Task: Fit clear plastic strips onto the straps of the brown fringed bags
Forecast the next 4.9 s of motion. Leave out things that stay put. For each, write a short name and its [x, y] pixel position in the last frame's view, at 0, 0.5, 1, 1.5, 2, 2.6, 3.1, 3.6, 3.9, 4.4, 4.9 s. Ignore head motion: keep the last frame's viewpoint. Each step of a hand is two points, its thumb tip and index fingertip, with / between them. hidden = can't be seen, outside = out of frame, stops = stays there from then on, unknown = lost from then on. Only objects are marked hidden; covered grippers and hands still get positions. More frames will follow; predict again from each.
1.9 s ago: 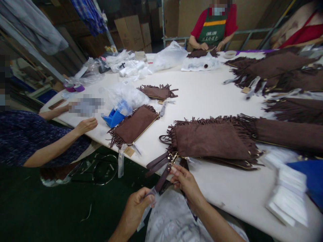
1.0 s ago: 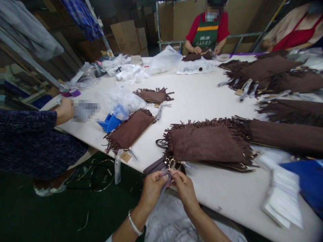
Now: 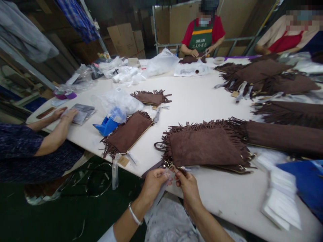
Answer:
clear plastic sleeve: [161, 188] [160, 187] [169, 170] [167, 176] [164, 181] [163, 185] [163, 186] [161, 188] [163, 185] [163, 190] [167, 189]
left hand: [171, 174]/[172, 174] [173, 167]/[174, 170] [171, 166]/[173, 161] [173, 164]/[174, 165] [174, 161]/[174, 164] [173, 162]/[174, 166] [173, 162]/[173, 167] [173, 161]/[174, 166] [169, 161]/[172, 161] [171, 172]/[169, 173] [171, 174]/[168, 172]
right hand: [175, 170]/[174, 171] [176, 170]/[173, 173] [177, 169]/[173, 172] [176, 170]/[175, 177] [178, 169]/[174, 168] [179, 170]/[174, 173] [175, 175]/[173, 176] [173, 173]/[171, 175] [176, 171]/[173, 181] [177, 171]/[173, 174] [175, 176]/[174, 178]

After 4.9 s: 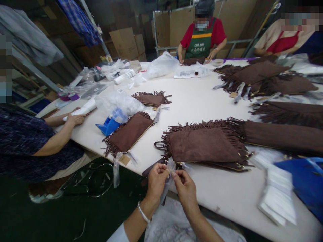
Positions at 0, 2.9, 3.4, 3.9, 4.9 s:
right hand: [174, 173]/[173, 175] outside outside [250, 209]/[245, 203] [176, 173]/[171, 173]

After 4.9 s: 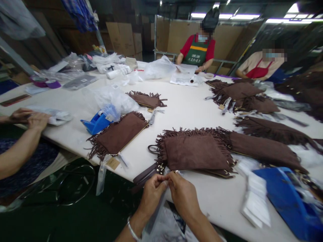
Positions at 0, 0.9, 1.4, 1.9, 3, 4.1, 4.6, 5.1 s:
brown fringed bag with wrist strap: [194, 152] [195, 151] [195, 151] [196, 152] [206, 153] stops
clear plastic sleeve: [161, 200] [162, 203] [167, 204] [167, 192] [168, 188] [171, 207] [172, 210] [166, 199]
right hand: [172, 181]/[167, 180] [174, 181]/[169, 175] [175, 181]/[174, 178] [170, 181]/[169, 184] [172, 176]/[168, 180] [174, 177]/[171, 182] [172, 178]/[169, 179] [180, 186]/[174, 188]

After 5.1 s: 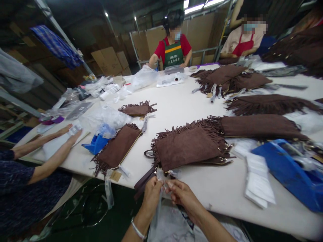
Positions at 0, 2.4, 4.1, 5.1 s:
brown fringed bag with wrist strap: [187, 147] [240, 80] stops
brown fringed bag with wrist strap: hidden [196, 144] [195, 152] [190, 153]
clear plastic sleeve: [159, 198] [215, 98] stops

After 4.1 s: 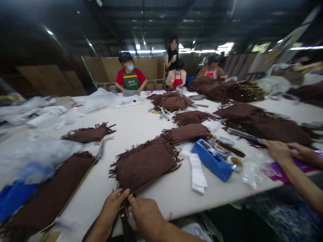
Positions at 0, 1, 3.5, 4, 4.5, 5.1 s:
clear plastic sleeve: hidden hidden hidden hidden [193, 179] [194, 204]
left hand: [126, 192]/[125, 198] [120, 204]/[120, 206] unknown

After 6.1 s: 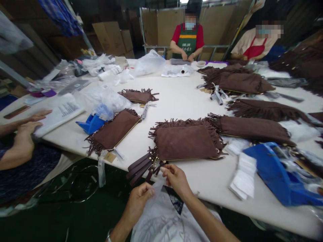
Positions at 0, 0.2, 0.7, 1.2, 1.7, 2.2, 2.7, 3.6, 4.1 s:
clear plastic sleeve: [157, 187] [152, 188] [151, 187] [153, 184] [159, 181] [163, 176] [166, 178] [168, 173] [167, 174]
left hand: [155, 189]/[153, 195] [149, 190]/[148, 195] [148, 190]/[148, 194] [153, 185]/[154, 188] [159, 172]/[162, 175] [163, 166]/[166, 170] [166, 162]/[168, 164] [167, 160]/[167, 161] [167, 162]/[167, 164]
right hand: [163, 167]/[163, 170] [158, 164]/[161, 172] [159, 165]/[163, 173] [159, 166]/[164, 173] [166, 168]/[166, 169] [169, 165]/[167, 167] [169, 162]/[167, 165] [170, 160]/[169, 164] [169, 163]/[168, 164]

